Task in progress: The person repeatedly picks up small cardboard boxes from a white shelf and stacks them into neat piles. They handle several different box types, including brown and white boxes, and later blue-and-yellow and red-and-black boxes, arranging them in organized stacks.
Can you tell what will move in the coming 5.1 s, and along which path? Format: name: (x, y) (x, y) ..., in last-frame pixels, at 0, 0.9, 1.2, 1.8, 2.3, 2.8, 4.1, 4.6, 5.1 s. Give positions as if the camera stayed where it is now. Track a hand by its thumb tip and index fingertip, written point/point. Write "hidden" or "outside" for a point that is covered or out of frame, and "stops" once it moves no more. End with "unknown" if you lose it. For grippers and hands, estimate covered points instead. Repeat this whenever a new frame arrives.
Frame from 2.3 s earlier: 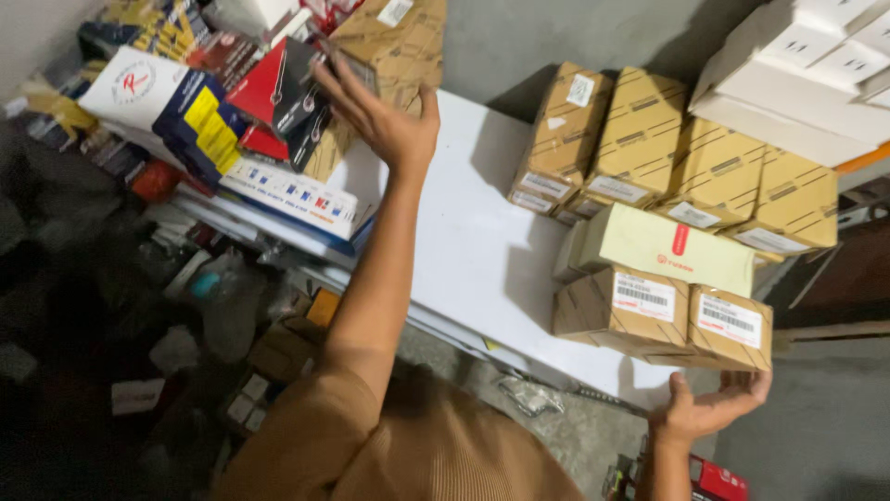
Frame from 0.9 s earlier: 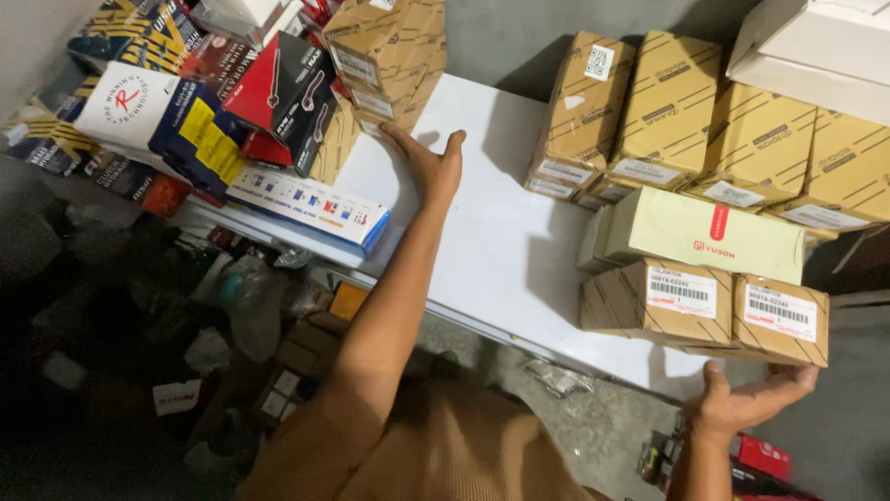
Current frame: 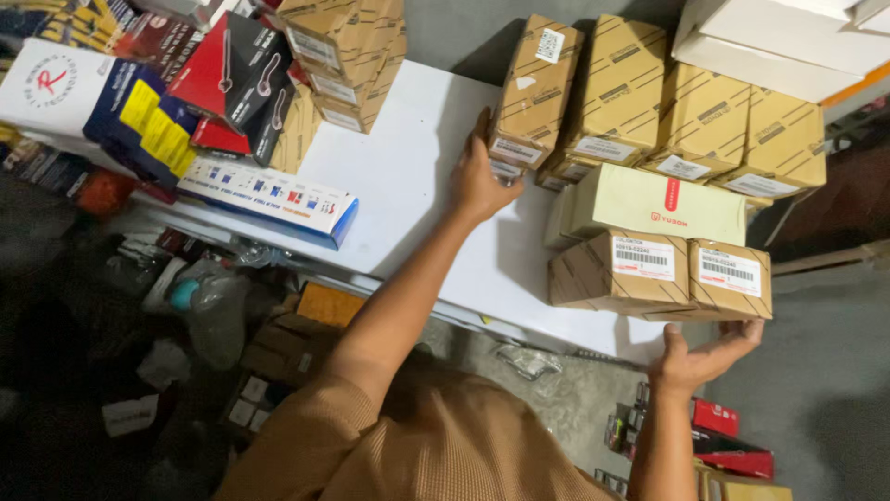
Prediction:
pair of brown striped boxes: (533, 97) (429, 82) (410, 70) (406, 67) (396, 61) (405, 83) stops
brown striped box with barcode label: (622, 271) (622, 271) (622, 271) (622, 271) (622, 271) (622, 271) (622, 271) (635, 270) (577, 286)
brown striped box with barcode label: (727, 283) (727, 283) (727, 283) (727, 283) (727, 283) (727, 283) (740, 286) (748, 292) (657, 340)
left hand: (522, 177)/(478, 105) (452, 138)/(398, 109) (431, 119)/(366, 94) (435, 127)/(414, 153) (420, 122)/(406, 135) (480, 122)/(461, 118) (506, 211)/(499, 168) (621, 317)/(619, 221) (543, 320)/(554, 240)
right hand: (668, 318)/(753, 309) (662, 315)/(743, 301) (661, 316)/(743, 302) (664, 318)/(751, 310) (663, 313)/(746, 307) (662, 312)/(747, 306) (704, 328)/(772, 306) (713, 336)/(800, 263) (644, 352)/(712, 288)

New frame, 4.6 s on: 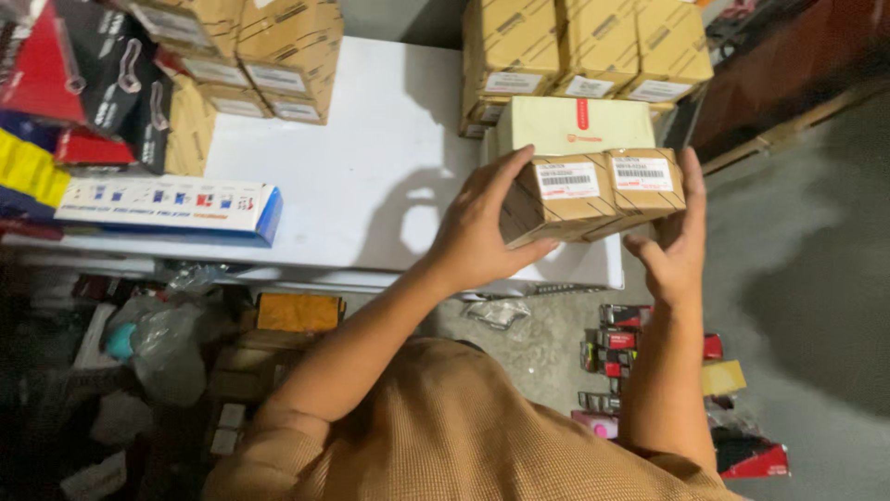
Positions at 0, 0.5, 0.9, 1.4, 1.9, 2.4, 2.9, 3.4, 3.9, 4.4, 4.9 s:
brown striped box with barcode label: (556, 196) (508, 223) (411, 218) (385, 202) (385, 197) (382, 197) (380, 197) (358, 198) (313, 126) outside outside
brown striped box with barcode label: (644, 182) (585, 237) (489, 226) (459, 205) (462, 202) (460, 212) (457, 215) (453, 203) (444, 207) (445, 216) (441, 208)
left hand: (550, 242)/(527, 149) (478, 262)/(469, 180) (380, 255)/(360, 177) (356, 235)/(338, 162) (360, 229)/(343, 155) (360, 231)/(343, 156) (357, 231)/(339, 158) (343, 234)/(321, 156) (321, 171)/(279, 78) (257, 40)/outside (310, 78)/outside
right hand: (633, 240)/(692, 156) (578, 270)/(623, 195) (490, 255)/(533, 183) (460, 240)/(499, 165) (460, 239)/(501, 163) (463, 249)/(501, 174) (462, 251)/(501, 177) (463, 239)/(502, 168) (462, 243)/(503, 172) (463, 251)/(504, 181) (462, 240)/(503, 168)

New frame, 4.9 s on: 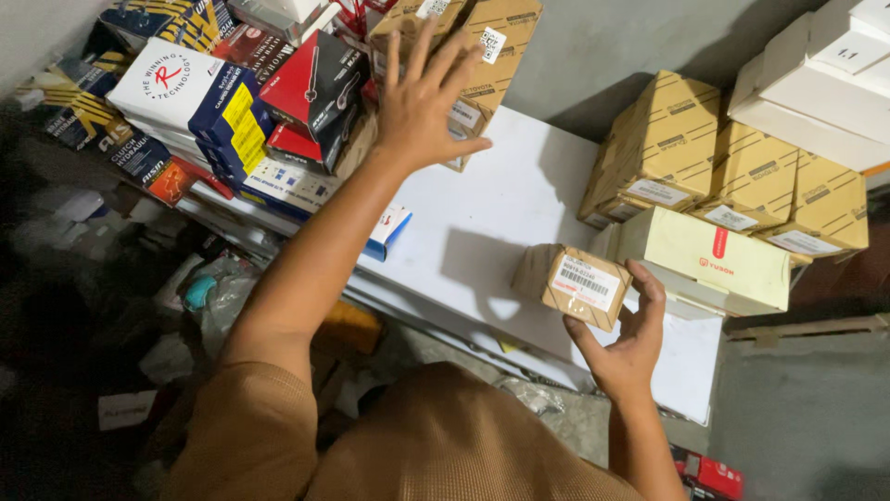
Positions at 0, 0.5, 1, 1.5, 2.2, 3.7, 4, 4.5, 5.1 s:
brown striped box with barcode label: (489, 58) (484, 45) (484, 83) stops
brown striped box with barcode label: (574, 285) (574, 279) (554, 278) (594, 136) (487, 30) (503, 17) stops
stack of yellow striped boxes: (730, 174) (730, 174) (730, 174) (730, 174) (730, 174) (730, 174) (730, 174) (730, 174) (673, 161)
yellow striped box: (825, 203) (825, 203) (825, 203) (825, 203) (825, 203) (825, 203) (825, 203) (825, 203) (763, 195)
stack of small white boxes: (818, 86) (818, 86) (818, 86) (818, 86) (818, 86) (818, 86) (818, 86) (818, 86) outside
left hand: (480, 138)/(472, 54) (467, 132)/(468, 41) (455, 129)/(452, 45) (455, 124)/(434, 28) (474, 101)/(424, 30) (523, 146)/(467, 88) (598, 254)/(571, 208) (624, 254)/(588, 219) (590, 203)/(556, 188)
right hand: (569, 317)/(633, 266) (572, 312)/(632, 264) (555, 307)/(613, 259) (579, 178)/(680, 144) (483, 70)/(536, 15) (549, 195)/(561, 155) (805, 361)/(771, 334) (859, 225)/(823, 187) (750, 198)/(697, 180)

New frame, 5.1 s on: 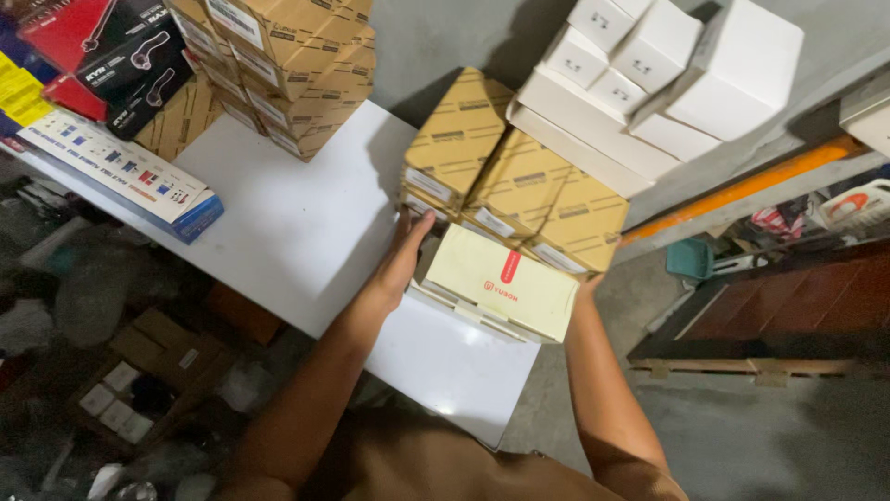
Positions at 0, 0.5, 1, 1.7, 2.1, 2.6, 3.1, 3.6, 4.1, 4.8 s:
stack of yellow striped boxes: (512, 181) (439, 155) (411, 133) (399, 131) (393, 130) (406, 120) stops
yellow striped box: (581, 227) (502, 184) (469, 165) (463, 165) (458, 166) (468, 150) (468, 150) (468, 150) (504, 140) (525, 137)
stack of small white boxes: (640, 90) (539, 43) (508, 14) (504, 14) outside outside outside outside stops
left hand: (429, 213)/(416, 194) (380, 168)/(352, 168) (345, 141)/(310, 145) (355, 153)/(309, 139) (375, 167)/(322, 153) (413, 179)/(330, 152) (442, 181)/(342, 118) (430, 193)/(347, 124) (479, 191)/(444, 126) (472, 152)/(457, 122)
right hand: (607, 231)/(569, 207) (544, 183)/(494, 174) (518, 177)/(458, 169) (484, 211)/(508, 177) (484, 198)/(515, 152) (536, 150)/(586, 96) (480, 77)/(537, 4) (538, 134)/(567, 106) (497, 160)/(547, 130) (534, 118)/(544, 84)

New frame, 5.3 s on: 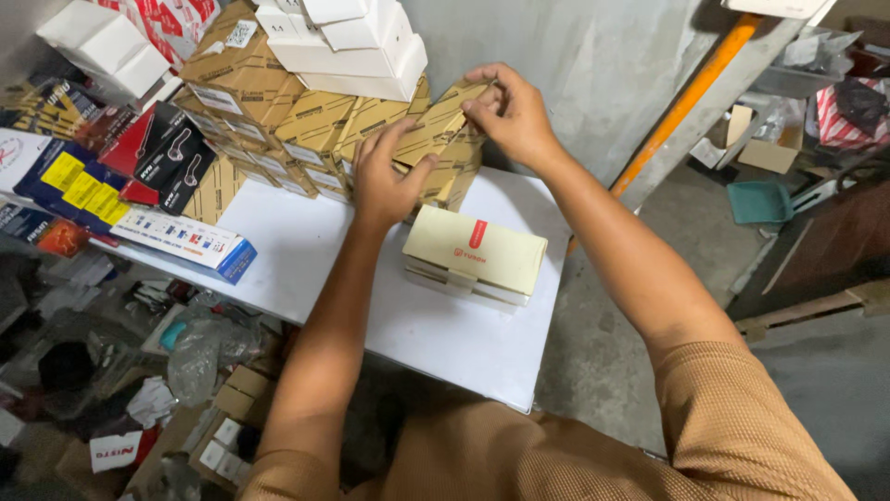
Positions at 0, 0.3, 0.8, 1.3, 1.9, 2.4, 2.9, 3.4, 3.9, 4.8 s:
yellow striped box: (445, 131) (444, 125) (441, 125) (419, 119) (431, 123) (454, 117) (452, 112) (451, 110) (455, 105) (425, 127)
left hand: (437, 156)/(416, 120) (432, 150)/(430, 133) (414, 116)/(417, 106) (404, 101)/(409, 85) (433, 115)/(426, 91) (443, 137)/(444, 117) (445, 132)/(445, 119) (445, 137)/(444, 125) (448, 157)/(449, 132) (418, 188)/(391, 131)
right hand: (465, 105)/(468, 77) (467, 115)/(474, 96) (458, 112)/(467, 90) (436, 96)/(431, 84) (456, 106)/(463, 94) (468, 116)/(473, 74) (467, 118)/(481, 68) (463, 127)/(480, 70) (455, 147)/(453, 123) (455, 172)/(467, 147)

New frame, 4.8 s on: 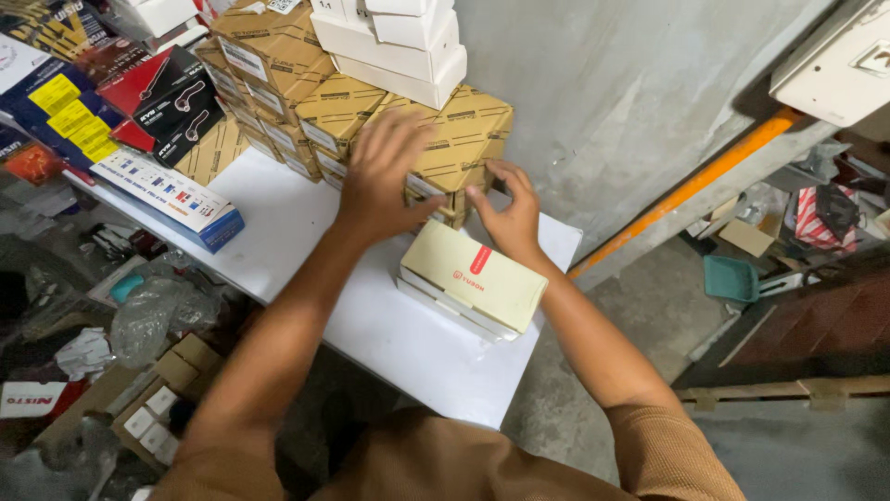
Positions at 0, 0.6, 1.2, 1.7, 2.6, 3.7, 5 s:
yellow striped box: (462, 142) (439, 145) stops
pair of cream Yuson boxes: (471, 281) (471, 281) (471, 281) (476, 293) (360, 77) (382, 79) (384, 71)
left hand: (435, 198)/(423, 135) (389, 174)/(338, 146) (380, 182)/(332, 146) (422, 294)/(422, 260) (351, 127)/(300, 81) (295, 74)/(263, 27) (278, 60)/(224, 26)
right hand: (473, 190)/(490, 168) (459, 208)/(486, 162) (507, 202)/(522, 151) (529, 353)/(558, 307) (439, 100)/(476, 71) (439, 98)/(488, 74) (481, 81)/(464, 56)

